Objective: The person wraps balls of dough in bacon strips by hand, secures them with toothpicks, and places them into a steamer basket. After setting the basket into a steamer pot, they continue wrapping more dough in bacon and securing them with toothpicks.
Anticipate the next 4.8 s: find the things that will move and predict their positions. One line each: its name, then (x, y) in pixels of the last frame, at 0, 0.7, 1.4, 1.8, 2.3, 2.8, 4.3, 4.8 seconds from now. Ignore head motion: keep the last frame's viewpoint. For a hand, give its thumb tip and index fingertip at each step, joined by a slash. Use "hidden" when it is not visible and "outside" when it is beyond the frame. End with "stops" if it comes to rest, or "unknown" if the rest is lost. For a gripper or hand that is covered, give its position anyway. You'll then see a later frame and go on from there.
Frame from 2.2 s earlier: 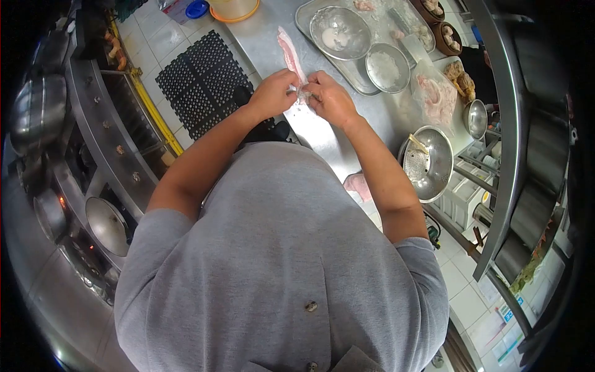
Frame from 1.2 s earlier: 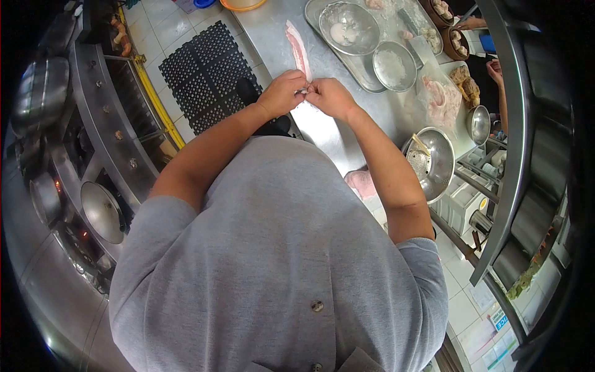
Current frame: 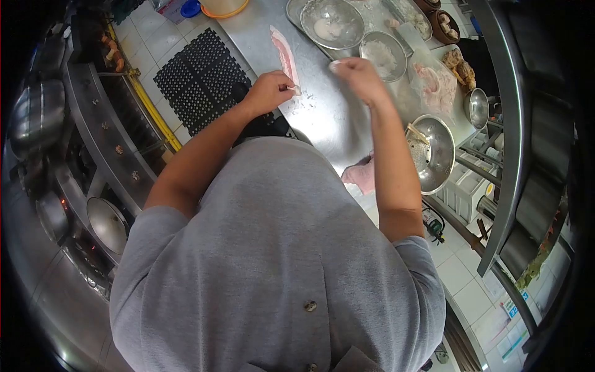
left hand: (293, 92)/(292, 87) (287, 99)/(289, 84) (290, 96)/(288, 86) (289, 92)/(287, 83) (289, 88)/(283, 83) (288, 86)/(291, 75) (284, 81)/(285, 70) (284, 70)/(284, 60)
right hand: (333, 67)/(333, 69) (298, 97)/(294, 89) (298, 95)/(295, 85) (298, 92)/(294, 81) (297, 92)/(293, 83) (297, 89)/(293, 77) (293, 80)/(289, 69) (292, 72)/(289, 60)

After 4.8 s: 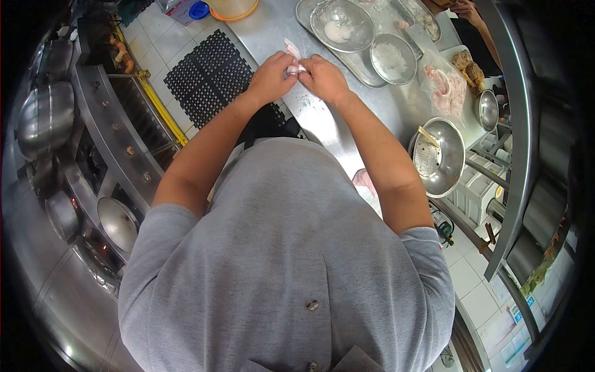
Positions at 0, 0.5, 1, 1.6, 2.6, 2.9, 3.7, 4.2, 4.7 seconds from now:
bacon strip: (294, 59) (292, 54) (292, 51) (290, 44) (308, 65) (336, 85) (242, 66) (215, 55) (232, 30)
left hand: (295, 73)/(295, 63) (292, 62)/(290, 54) (289, 54)/(287, 48) (287, 44)/(282, 41) (305, 75)/(308, 48) (334, 96)/(343, 76) (251, 79)/(250, 59) (220, 64)/(218, 48) (235, 39)/(236, 25)
right hand: (303, 75)/(300, 64) (299, 66)/(297, 55) (297, 59)/(294, 45) (295, 53)/(292, 39) (312, 63)/(303, 69) (343, 84)/(328, 86) (324, 5)/(325, 7) outside outside

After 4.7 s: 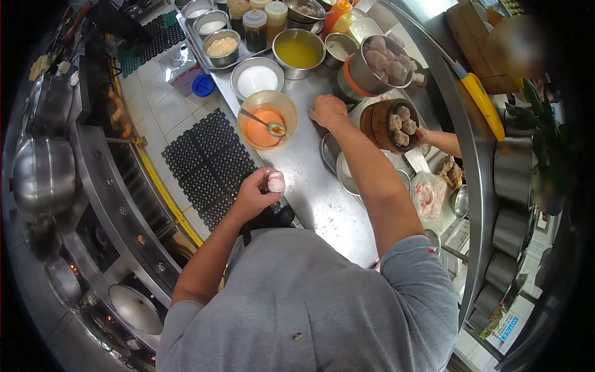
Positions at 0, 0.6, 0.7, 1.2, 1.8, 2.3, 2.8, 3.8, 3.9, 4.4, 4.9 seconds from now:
bacon strip: (276, 182) (305, 192) (315, 196) (332, 216) (331, 215) (332, 219) (329, 213) hidden hidden hidden hidden
wooden toothpick: hidden (333, 117) (345, 143) (351, 221) (345, 223) hidden hidden hidden hidden hidden hidden
left hand: (281, 195)/(279, 177) (308, 202)/(310, 189) (315, 206)/(318, 194) (330, 222)/(332, 212) (329, 221)/(331, 211) (330, 223)/(332, 212) (330, 220)/(332, 208) (394, 50)/(388, 39) (386, 43)/(379, 34) (327, 173)/(325, 165) (240, 220)/(244, 208)
right hand: (316, 113)/(320, 109) (333, 129)/(335, 126) (345, 157)/(346, 145) (356, 223)/(355, 221) (350, 224)/(349, 223) (340, 224)/(340, 223) (354, 240)/(356, 229) (367, 265)/(367, 259) (368, 263)/(369, 257) (362, 259)/(361, 254) (336, 262)/(334, 257)

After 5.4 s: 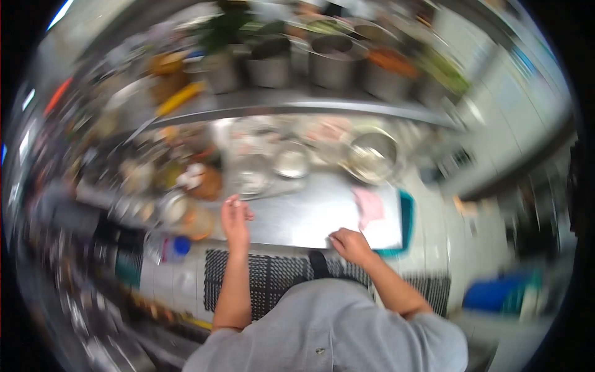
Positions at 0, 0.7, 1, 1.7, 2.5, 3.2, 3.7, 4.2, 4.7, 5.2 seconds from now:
left hand: (237, 201)/(238, 195) (327, 215)/(321, 205) (407, 233)/(403, 220) (497, 216)/(498, 205) (501, 162)/(495, 158) (470, 144)/(469, 146) (477, 200)/(474, 201) (488, 162)/(485, 163) (488, 145)/(485, 145) (488, 146)/(485, 147)
right hand: (334, 241)/(332, 238) (413, 280)/(413, 276) (455, 274)/(454, 270) (490, 285)/(490, 282) (487, 197)/(485, 194) (486, 145)/(483, 143) (498, 144)/(498, 144) (507, 131)/(508, 130) (516, 126)/(517, 125) (522, 117)/(523, 115)

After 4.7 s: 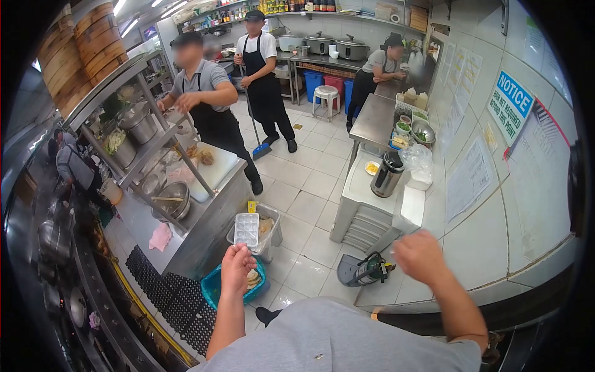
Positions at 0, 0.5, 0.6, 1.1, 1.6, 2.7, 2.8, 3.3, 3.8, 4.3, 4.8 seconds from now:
left hand: (244, 247)/(244, 246) (258, 251)/(259, 250) (256, 250)/(256, 249) (256, 254)/(255, 252) (258, 254)/(257, 251) (266, 256)/(266, 253) (263, 260)/(262, 257) (254, 261)/(253, 257) (266, 256)/(265, 253) (259, 265)/(259, 262) (257, 260)/(257, 257)
right hand: (397, 250)/(401, 248) (398, 233)/(402, 229) (407, 237)/(412, 233) (394, 237)/(399, 235) (400, 241)/(405, 236) (408, 214)/(414, 207) (393, 205)/(398, 200) (398, 223)/(401, 216) (391, 216)/(398, 208) (394, 209)/(397, 203) (399, 204)/(403, 199)

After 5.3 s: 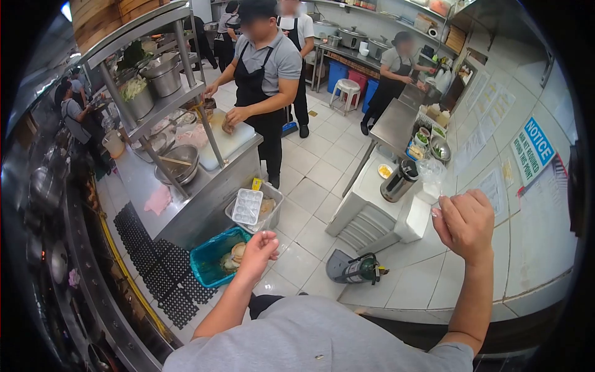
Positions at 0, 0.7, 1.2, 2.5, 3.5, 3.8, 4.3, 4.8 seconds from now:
left hand: (276, 241)/(275, 236) (265, 238)/(264, 233) (272, 235)/(271, 230) (285, 251)/(283, 245) (208, 266)/(204, 263) (196, 334)/(194, 332) (220, 292)/(220, 293) (249, 311)/(241, 312)
right hand: (441, 210)/(447, 204) (461, 216)/(467, 212) (465, 224)/(471, 221) (438, 213)/(447, 211) (369, 209)/(371, 211) (372, 233)/(370, 238) (365, 260)/(366, 264) (361, 261)/(362, 264)

